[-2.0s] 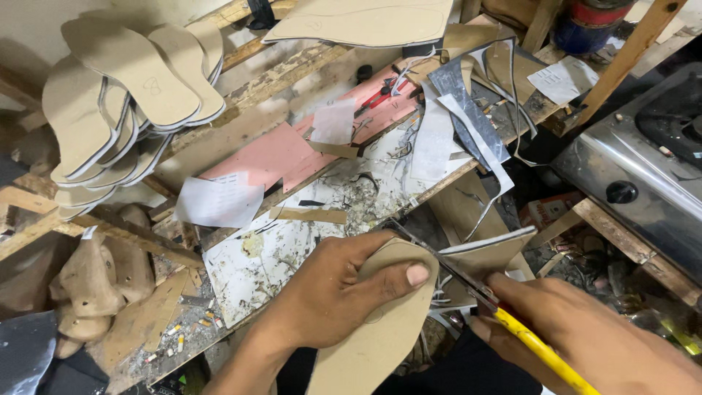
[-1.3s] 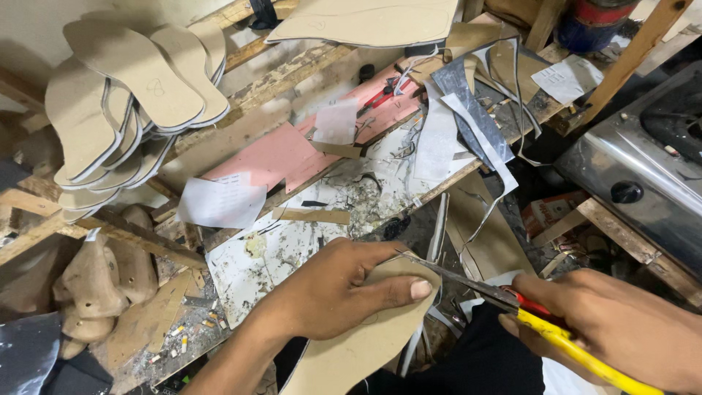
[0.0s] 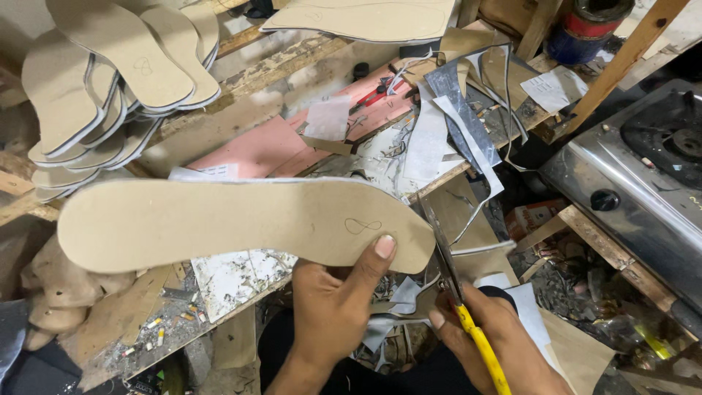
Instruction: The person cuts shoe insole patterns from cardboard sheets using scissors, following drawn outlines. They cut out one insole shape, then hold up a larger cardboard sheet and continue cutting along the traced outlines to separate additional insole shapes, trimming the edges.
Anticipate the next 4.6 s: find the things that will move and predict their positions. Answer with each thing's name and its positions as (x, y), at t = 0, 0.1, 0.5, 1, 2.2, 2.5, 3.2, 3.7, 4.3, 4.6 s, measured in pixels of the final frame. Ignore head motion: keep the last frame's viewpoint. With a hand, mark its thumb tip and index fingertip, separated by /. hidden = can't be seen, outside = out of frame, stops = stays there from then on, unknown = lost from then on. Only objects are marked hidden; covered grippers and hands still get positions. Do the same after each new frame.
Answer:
yellow and red handled scissors: (458, 302) (458, 301) (456, 300) (471, 289) (453, 297) (440, 333) (450, 326) (441, 330) (446, 325) (470, 312)
tan cut-out insole marked 8: (247, 222) (246, 205) (265, 176) (377, 237) (323, 236) (342, 248) (349, 288) (374, 308) (386, 312) (379, 307)
left hand: (387, 244)/(386, 232) (384, 242)/(385, 229) (381, 236)/(383, 224) (374, 238)/(390, 220) (353, 274)/(353, 253) (373, 287)/(365, 257) (340, 282)/(342, 264) (371, 308)/(373, 292) (388, 317)/(394, 297) (347, 278)/(349, 254)
right hand: (435, 319)/(440, 307) (438, 322)/(444, 313) (441, 323)/(449, 317) (436, 314)/(438, 315) (435, 335)/(436, 292) (426, 325)/(413, 312) (455, 322)/(449, 299) (463, 333)/(451, 309) (459, 334)/(446, 306) (451, 312)/(457, 293)

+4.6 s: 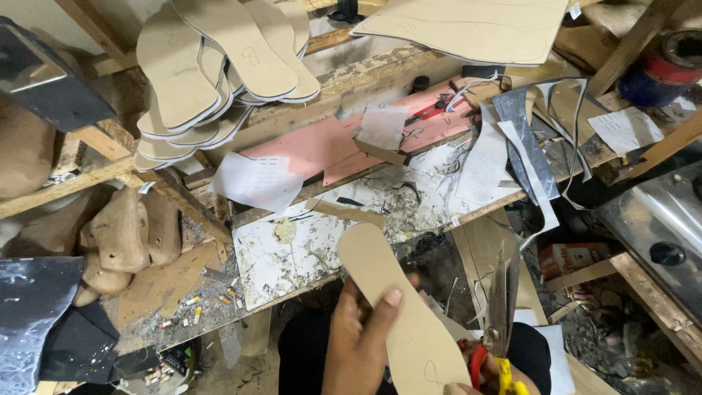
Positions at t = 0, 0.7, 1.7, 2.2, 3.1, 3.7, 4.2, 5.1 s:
yellow and red handled scissors: (496, 346) (516, 325) (514, 343) (421, 338) (416, 351) (489, 343) (538, 312) (464, 300)
tan cut-out insole marked 8: (406, 324) (417, 321) (249, 67) stops
cardboard piece with traced insole outline: hidden hidden (435, 333) (444, 325) (434, 347) (465, 319) (449, 269) (364, 169)
curved white scrap with a flared end: hidden hidden hidden hidden hidden (422, 326) outside (456, 235)
left hand: (389, 291)/(389, 266) (374, 284)/(377, 231) (403, 229)/(403, 209) (396, 236)/(391, 221) (399, 254)/(395, 232) (408, 238)/(405, 223) (436, 300)/(444, 279) (382, 190)/(374, 172)
right hand: (476, 342)/(483, 323) (487, 309)/(485, 303) (495, 347)/(487, 364) (407, 329)/(418, 328) (401, 343)/(406, 340) (477, 326)/(464, 321) (509, 315)/(508, 307) (499, 310)/(424, 299)

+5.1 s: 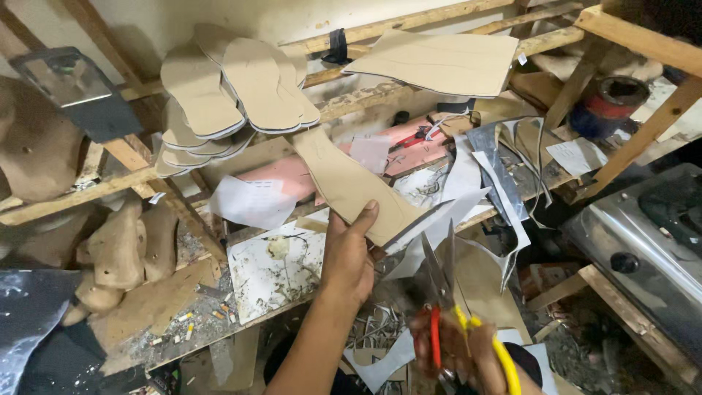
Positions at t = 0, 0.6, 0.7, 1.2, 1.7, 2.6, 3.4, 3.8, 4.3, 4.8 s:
yellow and red handled scissors: (450, 311) (356, 206) (353, 201) (416, 275) (527, 249) (439, 379) (449, 392) (451, 393) (456, 391) outside
cardboard piece with traced insole outline: (353, 189) (275, 200) (280, 201) (332, 259) (409, 315) (339, 225) (347, 235) (340, 233) (365, 246) (357, 255)
curved white scrap with a flared end: (437, 228) (362, 172) (352, 176) (357, 201) stops
left hand: (370, 207)/(362, 193) (308, 206)/(295, 203) (304, 193)/(305, 190) (337, 283)/(334, 263) (376, 347)/(383, 313) (387, 277)/(357, 245) (405, 301)/(371, 265) (400, 304)/(371, 271) (418, 321)/(388, 277) (399, 312)/(372, 266)
right hand: (482, 316)/(413, 314) (368, 205)/(358, 244) (347, 206)/(358, 233) (405, 289)/(418, 284) (486, 273)/(488, 257) (456, 389)/(425, 368) outside/(415, 384) outside/(423, 378) outside/(418, 367) outside/(427, 394)

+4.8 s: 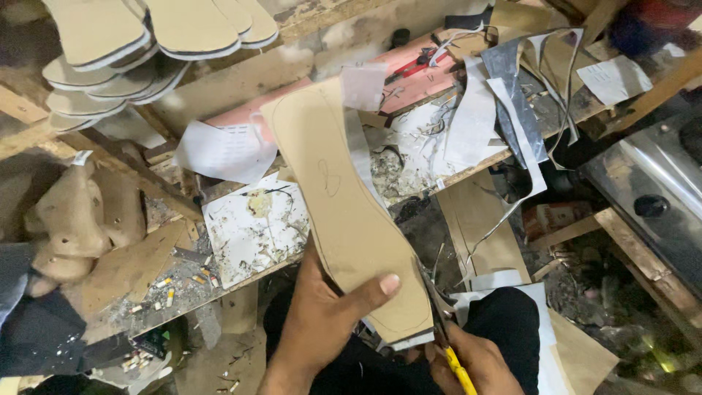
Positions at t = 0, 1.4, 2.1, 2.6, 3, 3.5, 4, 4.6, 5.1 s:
yellow and red handled scissors: (444, 342) (450, 347) (454, 348) (455, 343) (456, 344) (451, 344) (453, 339) (444, 304) (439, 298)
cardboard piece with traced insole outline: (346, 214) (368, 232) (371, 233) (379, 245) (377, 256) (391, 282) (405, 301) (402, 299) (414, 305)
left hand: (396, 277)/(365, 223) (399, 281)/(394, 263) (402, 287)/(396, 265) (406, 298)/(404, 276) (399, 297)/(391, 266) (396, 278)/(398, 265) (413, 291)/(413, 273) (395, 274)/(395, 259) (403, 276)/(401, 266)
right hand: (439, 361)/(425, 341) (432, 365)/(426, 320) (450, 344)/(437, 332) (441, 357)/(425, 319) (448, 362)/(434, 323) (451, 358)/(430, 327) (440, 352)/(426, 310) (437, 356)/(429, 324) (430, 347)/(420, 318)

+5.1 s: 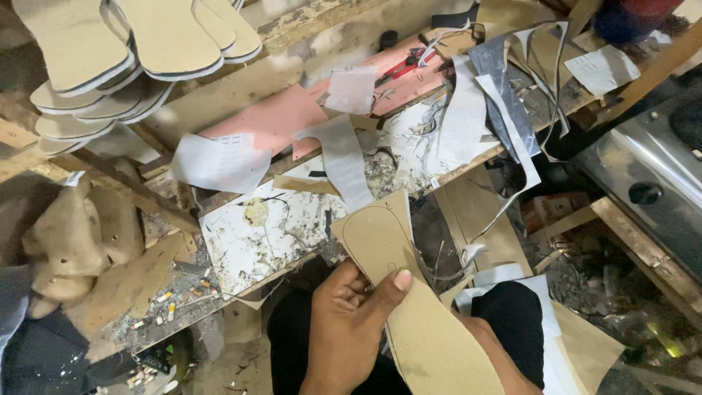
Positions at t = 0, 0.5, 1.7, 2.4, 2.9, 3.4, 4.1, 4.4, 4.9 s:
yellow and red handled scissors: (441, 296) hidden (438, 359) (476, 313) (502, 280) (459, 183) (480, 350) (461, 310) (427, 240)
cardboard piece with traced insole outline: (415, 305) (425, 309) (449, 296) (410, 306) (392, 301) (407, 290) (408, 267) (422, 287) (427, 295)
left hand: (402, 277)/(401, 267) (374, 261)/(365, 232) (301, 223)/(290, 201) (369, 237)/(382, 229) (376, 236)/(381, 219) (404, 225)/(408, 217) (381, 205)/(380, 193) (394, 219)/(394, 206) (399, 234)/(398, 227)
right hand: (435, 346)/(423, 317) (442, 352)/(428, 328) (437, 347)/(426, 325) (438, 350)/(430, 329) (480, 298)/(491, 297) (416, 206)/(426, 192) (446, 344)/(436, 316) (414, 310)/(405, 294) (417, 291)/(403, 279)

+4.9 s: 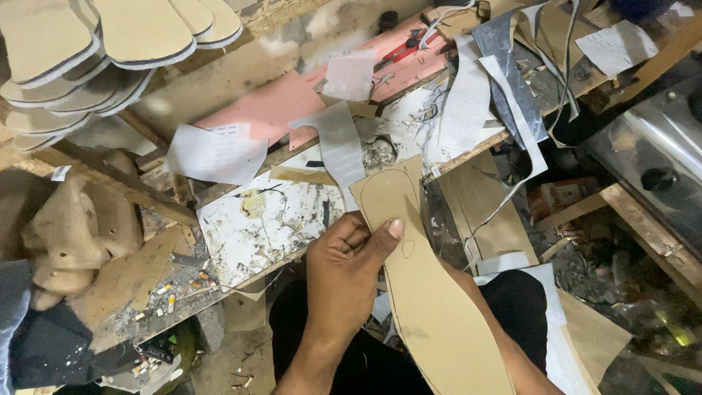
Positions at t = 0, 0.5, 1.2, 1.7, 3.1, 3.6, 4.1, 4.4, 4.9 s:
yellow and red handled scissors: (428, 230) (427, 230) (437, 272) (442, 285) (470, 292) (485, 295) (444, 279) (436, 271) (448, 274)
cardboard piece with traced insole outline: (426, 287) (425, 292) (423, 312) (417, 324) (342, 339) (315, 339) (284, 236) (262, 240) (247, 221)
left hand: (397, 225)/(397, 218) (395, 230)/(397, 222) (394, 228)/(397, 217) (400, 234)/(405, 221) (399, 261)/(408, 250) (392, 267)/(396, 265) (394, 235)/(364, 191) (380, 214)/(379, 207) (385, 216)/(381, 208)
right hand: (418, 282)/(404, 269) (413, 295)/(407, 280) (416, 305)/(405, 272) (419, 303)/(408, 266) (452, 314)/(455, 303) (493, 316)/(503, 313) (423, 296)/(424, 299) (407, 281)/(397, 265) (419, 286)/(422, 290)

